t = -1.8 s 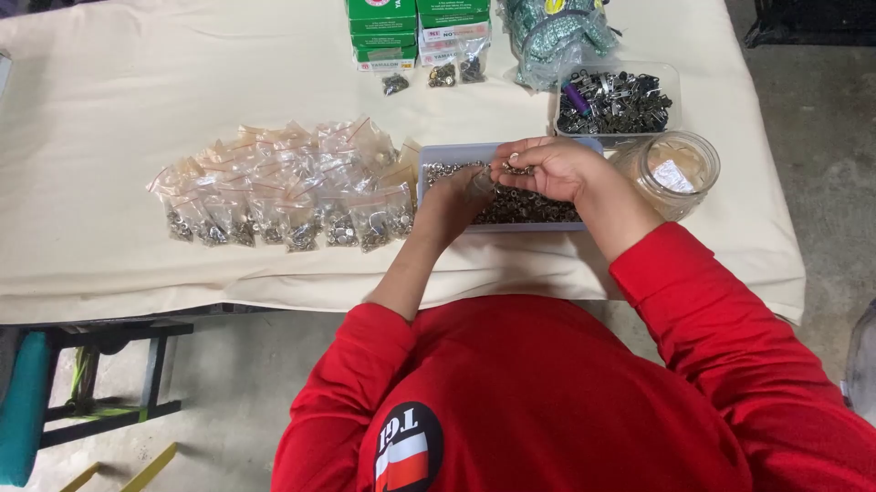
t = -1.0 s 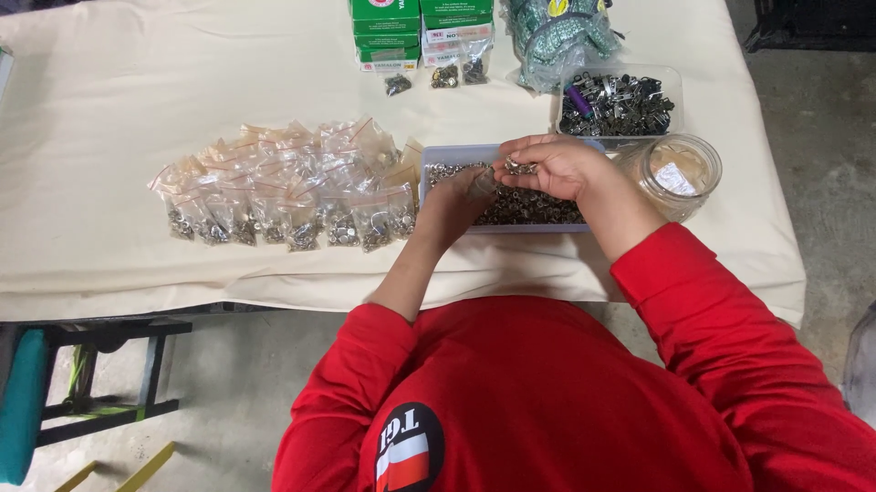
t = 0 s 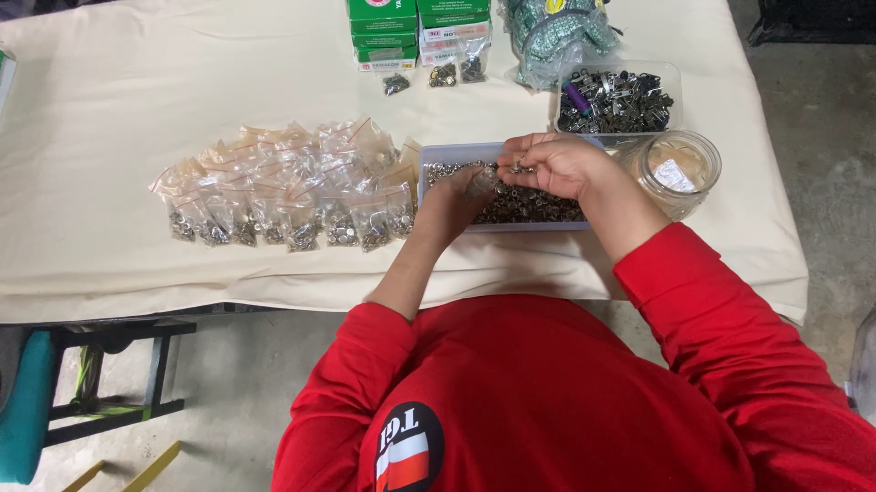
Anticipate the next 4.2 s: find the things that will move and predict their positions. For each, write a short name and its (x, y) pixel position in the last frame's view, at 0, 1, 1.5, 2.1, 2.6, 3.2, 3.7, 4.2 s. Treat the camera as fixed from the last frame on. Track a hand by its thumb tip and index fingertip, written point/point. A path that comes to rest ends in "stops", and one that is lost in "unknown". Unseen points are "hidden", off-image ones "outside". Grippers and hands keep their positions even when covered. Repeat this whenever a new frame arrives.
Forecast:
handful of metal snap buttons: (519, 168) (514, 167) (497, 170) (499, 172) (512, 168) (493, 169) stops
right hand: (519, 163)/(504, 148) (514, 163)/(499, 152) (505, 168)/(486, 161) (510, 169)/(493, 161) (523, 170)/(500, 151) (499, 164)/(485, 158) (505, 166)/(492, 156) (507, 162)/(496, 151)

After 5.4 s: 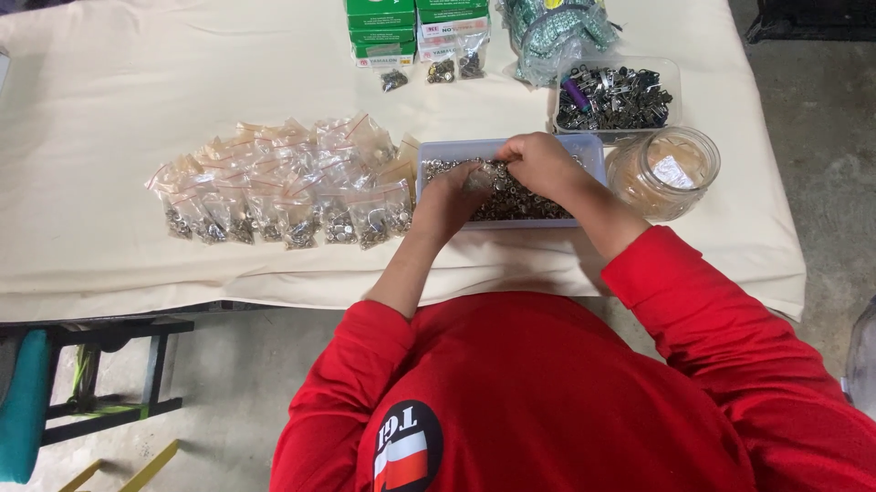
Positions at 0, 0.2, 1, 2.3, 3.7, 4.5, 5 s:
left hand: (487, 191)/(482, 164) (489, 192)/(479, 165) (485, 193)/(481, 168) (488, 193)/(483, 168) (488, 190)/(485, 167) (493, 187)/(489, 143) (507, 208)/(510, 192)
right hand: (510, 168)/(496, 160) (510, 207)/(488, 177) (519, 172)/(520, 164) (500, 163)/(501, 154) (506, 163)/(502, 157) (488, 157)/(490, 158) (496, 163)/(494, 160)

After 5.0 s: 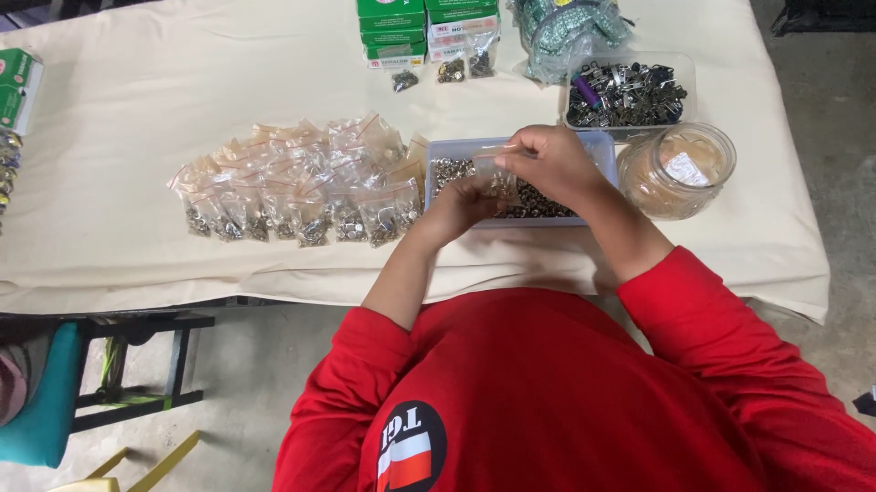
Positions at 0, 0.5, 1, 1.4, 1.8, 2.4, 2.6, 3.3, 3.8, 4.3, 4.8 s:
small clear zip bag: (495, 175) (312, 203) (204, 219) (205, 217) (198, 219) stops
small clear zip bag: hidden hidden hidden (701, 176) (678, 163) (712, 147) (655, 193) (514, 253) (512, 256) (521, 265) (506, 297)
left hand: (514, 207)/(517, 192) (337, 203)/(334, 184) (203, 233)/(196, 233) (218, 235)/(179, 238) (410, 243)/(363, 209) (414, 253)/(375, 218) (471, 261)/(460, 217) (492, 234)/(511, 218) (516, 247)/(516, 240) (518, 255)/(535, 235) (517, 315)/(541, 272)
right hand: (503, 162)/(501, 159) (563, 213)/(548, 195) (647, 226)/(635, 220) (736, 171)/(730, 162) (686, 171)/(669, 162) (751, 166)/(753, 171) (677, 197)/(686, 191) (541, 269)/(543, 267) (532, 253)/(517, 243) (532, 273)/(520, 268) (518, 311)/(528, 313)

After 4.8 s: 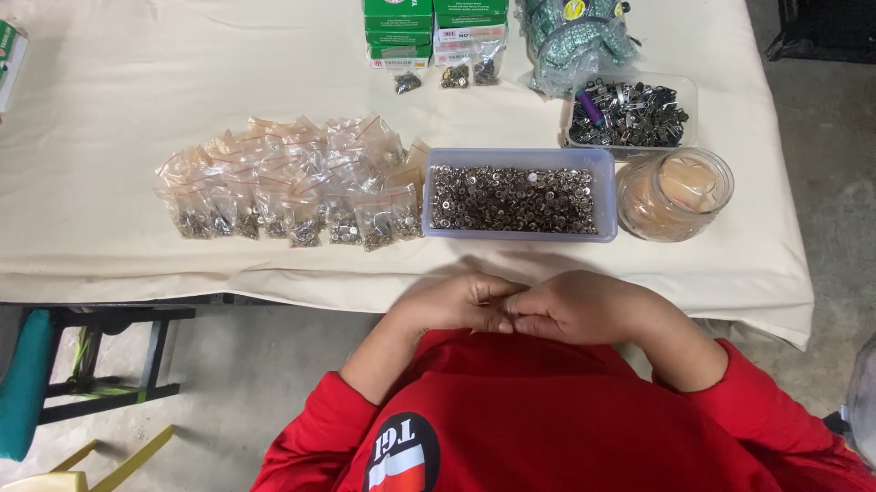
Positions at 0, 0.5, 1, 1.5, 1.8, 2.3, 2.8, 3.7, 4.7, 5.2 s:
small clear zip bag: (501, 312) (481, 299) (479, 293) (487, 279) (448, 188) (466, 181) (478, 185) stops
handful of metal snap buttons: hidden hidden hidden hidden hidden hidden (538, 200) (530, 180) (514, 181) (519, 176)
left hand: (511, 329)/(537, 287) (500, 301)/(519, 264) (488, 291)/(492, 286) (486, 283)/(510, 263) (464, 186)/(455, 154) (492, 192)/(477, 152) (495, 199)/(489, 162) (497, 203)/(490, 170) stops
right hand: (513, 327)/(523, 329) (489, 293)/(492, 300) (498, 276)/(485, 282) (515, 233)/(497, 230) (468, 214)/(482, 222) (515, 220)/(530, 191) (533, 195)/(524, 181) (527, 172)/(521, 163) (503, 168)/(500, 159) (510, 167)/(506, 157)

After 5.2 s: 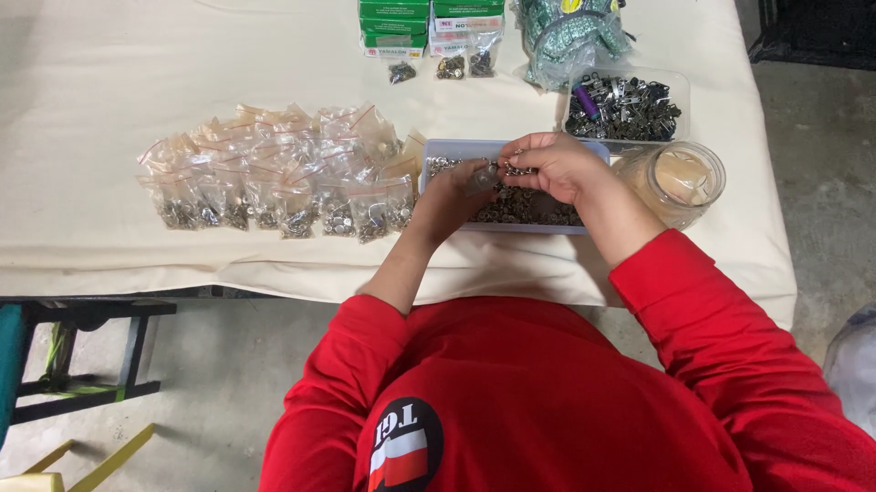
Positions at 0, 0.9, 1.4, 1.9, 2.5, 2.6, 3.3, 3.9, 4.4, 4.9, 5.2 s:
handful of metal snap buttons: (517, 169) (507, 174) (510, 165) (514, 171) (502, 171) (501, 172) (494, 172) stops
right hand: (508, 160)/(504, 150) (501, 164)/(496, 156) (513, 167)/(505, 156) (505, 162)/(502, 153) (501, 172)/(493, 159) (506, 169)/(497, 159) (498, 174)/(489, 158) stops

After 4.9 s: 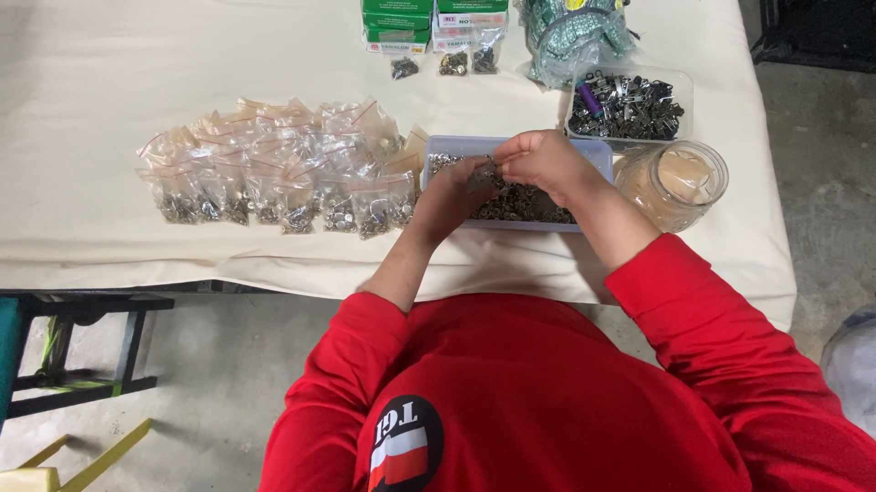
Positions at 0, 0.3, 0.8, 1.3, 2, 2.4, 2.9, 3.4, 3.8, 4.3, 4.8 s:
right hand: (506, 171)/(495, 154) (503, 169)/(492, 157) (503, 157)/(488, 152) (505, 202)/(492, 172) (535, 176)/(527, 165) (532, 171)/(525, 158) (499, 171)/(488, 165) (515, 163)/(502, 152) (502, 170)/(493, 161) (508, 172)/(491, 164) (512, 160)/(488, 156)

